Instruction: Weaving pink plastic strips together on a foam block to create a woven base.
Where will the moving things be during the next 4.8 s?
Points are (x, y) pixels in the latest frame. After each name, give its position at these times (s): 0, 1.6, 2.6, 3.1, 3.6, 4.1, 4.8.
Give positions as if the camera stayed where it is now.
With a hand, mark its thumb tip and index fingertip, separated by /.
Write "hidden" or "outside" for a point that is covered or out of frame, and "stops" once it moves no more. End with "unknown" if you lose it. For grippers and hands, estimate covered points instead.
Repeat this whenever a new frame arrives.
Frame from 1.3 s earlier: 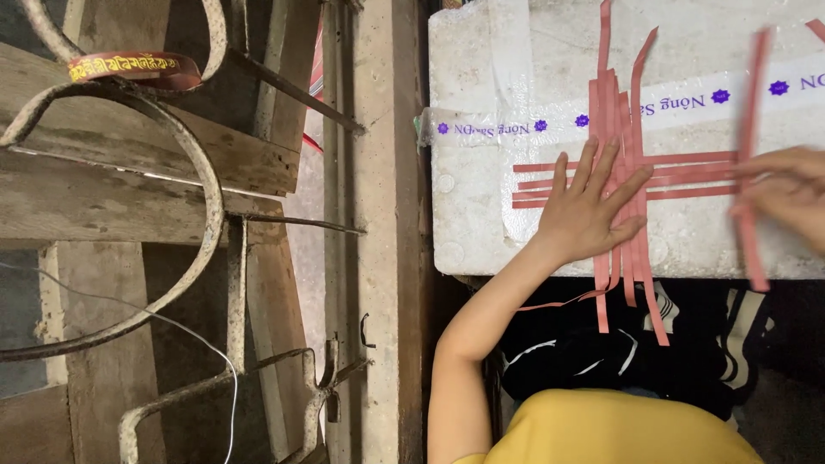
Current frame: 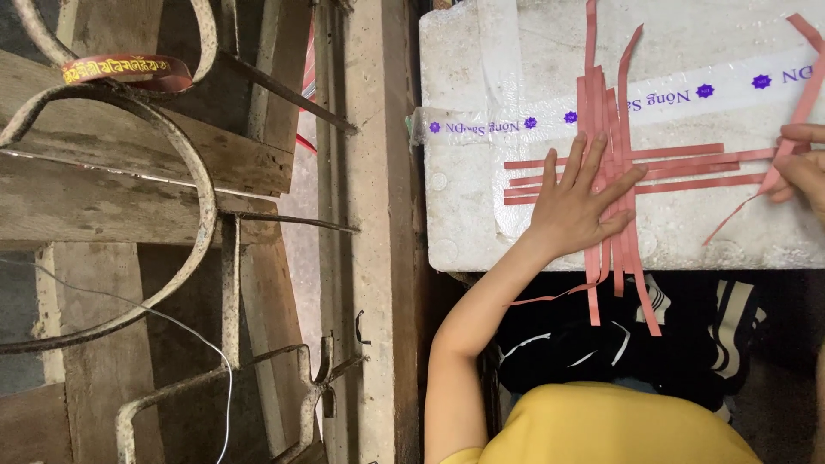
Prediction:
single pink plastic strip: (786, 144) (755, 164) (805, 118) (761, 131) (741, 129) (691, 151) (640, 160)
right hand: (780, 156)/(772, 141) (751, 160)/(756, 149) outside/(818, 124) (770, 114)/(752, 103) (742, 127)/(743, 112) (696, 139)/(686, 132) (643, 156)/(637, 146)

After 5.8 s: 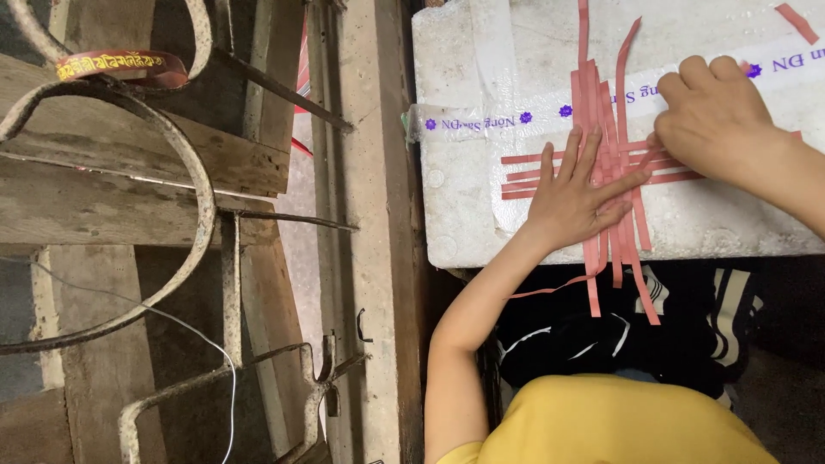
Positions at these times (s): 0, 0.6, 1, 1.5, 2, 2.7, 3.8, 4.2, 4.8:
left hand: (631, 210)/(644, 168) (631, 210)/(645, 170) (630, 210)/(644, 171) (630, 210)/(645, 172) (628, 209)/(644, 172) (630, 210)/(644, 172) (632, 214)/(624, 150) (631, 213)/(629, 155) (629, 213)/(623, 152)
right hand: (662, 139)/(680, 131) (672, 144)/(749, 164) (677, 145)/(744, 148) (706, 117)/(706, 122) (713, 118)/(711, 140) (690, 140)/(726, 147) (626, 128)/(637, 137) (639, 167)/(640, 121) (641, 202)/(633, 149)

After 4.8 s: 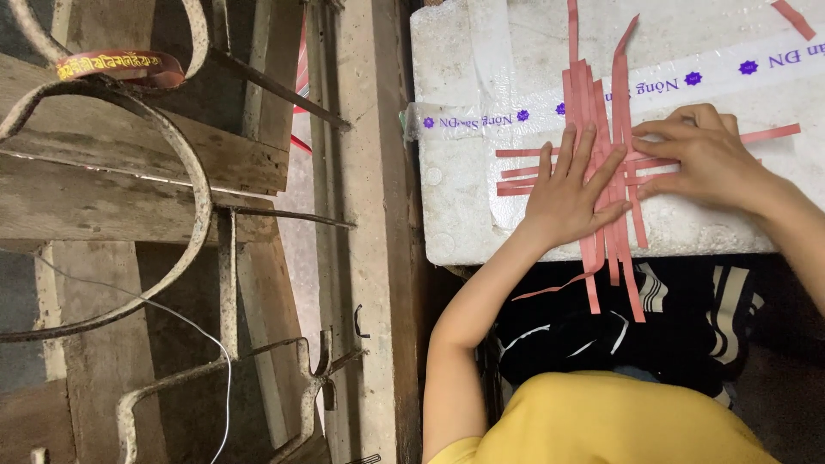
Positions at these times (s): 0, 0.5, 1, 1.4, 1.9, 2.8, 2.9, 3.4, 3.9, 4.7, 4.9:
left hand: (629, 208)/(622, 147) (628, 207)/(623, 145) (629, 205)/(628, 151) (630, 206)/(629, 150) (634, 212)/(628, 149) (635, 212)/(629, 148) (635, 213)/(628, 150) (617, 184)/(603, 131) (568, 193)/(588, 144) (574, 188)/(576, 161) (569, 187)/(574, 175)
right hand: (640, 197)/(632, 144) (634, 200)/(628, 144) (632, 198)/(627, 144) (644, 186)/(643, 173) (638, 186)/(639, 162) (642, 181)/(648, 169) (642, 181)/(648, 169) (630, 182)/(649, 170) (628, 173)/(653, 176) (636, 161)/(657, 179) (634, 164)/(647, 173)

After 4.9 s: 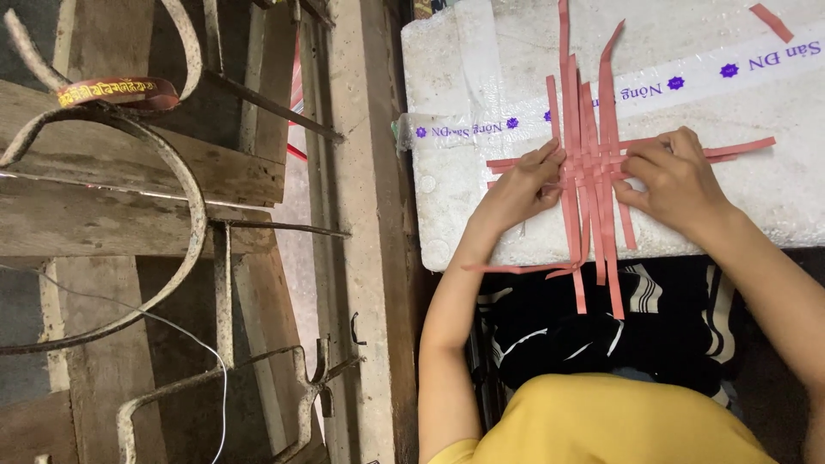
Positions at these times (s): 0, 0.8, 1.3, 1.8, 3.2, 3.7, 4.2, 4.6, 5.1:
left hand: (556, 190)/(560, 179) (562, 185)/(563, 157) (559, 180)/(559, 159) (561, 181)/(559, 169) (562, 186)/(550, 164) (565, 186)/(549, 170) (565, 186)/(554, 163) (565, 190)/(555, 162) (564, 188)/(558, 152)
right hand: (617, 166)/(630, 174) (611, 172)/(622, 150) (630, 186)/(620, 158) (625, 183)/(620, 153) (628, 186)/(620, 156) (631, 187)/(621, 161) (628, 191)/(623, 166) (630, 189)/(624, 166) (625, 187)/(611, 155)

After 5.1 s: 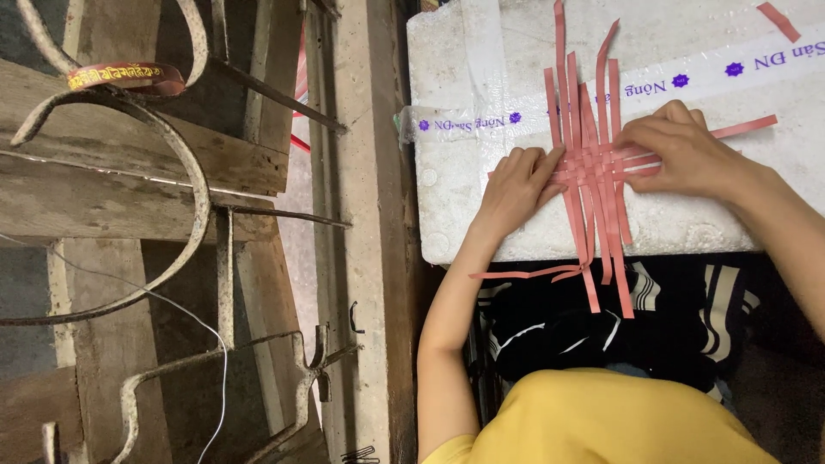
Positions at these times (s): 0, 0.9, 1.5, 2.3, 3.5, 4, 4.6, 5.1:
left hand: (565, 184)/(560, 147) (561, 176)/(566, 152) (565, 187)/(566, 153) (574, 203)/(566, 159) (571, 201)/(567, 154) (571, 199)/(567, 155) (560, 201)/(567, 153) (569, 196)/(571, 150)

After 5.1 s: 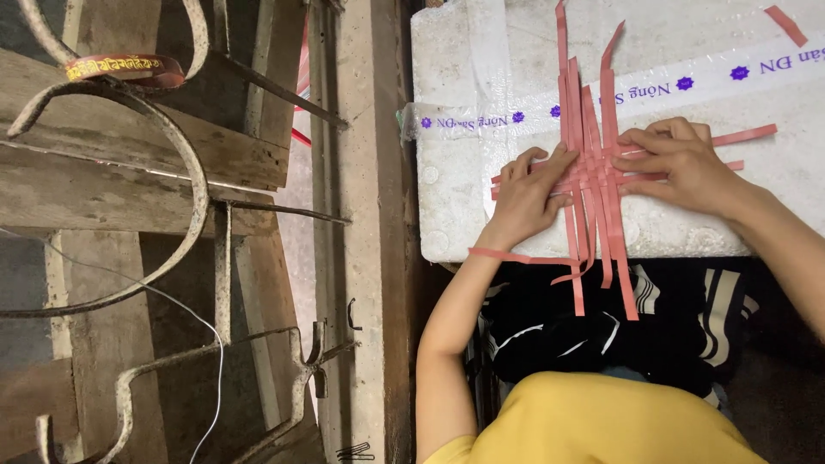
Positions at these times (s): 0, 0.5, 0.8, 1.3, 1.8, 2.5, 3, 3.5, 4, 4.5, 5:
left hand: (570, 198)/(573, 151) (564, 212)/(564, 174) (571, 208)/(563, 148) (560, 215)/(564, 180) (571, 200)/(564, 147) (566, 200)/(569, 172) (572, 199)/(562, 167) (570, 198)/(571, 160) (579, 204)/(574, 162) (584, 198)/(579, 155) (581, 195)/(602, 156)
right hand: (628, 198)/(611, 165) (607, 215)/(611, 169) (601, 211)/(610, 170) (601, 214)/(611, 166) (589, 205)/(609, 165) (575, 207)/(614, 158) (587, 200)/(610, 162) (596, 216)/(583, 163) (593, 220)/(586, 168) (590, 243)/(586, 168) (590, 257)/(605, 224)

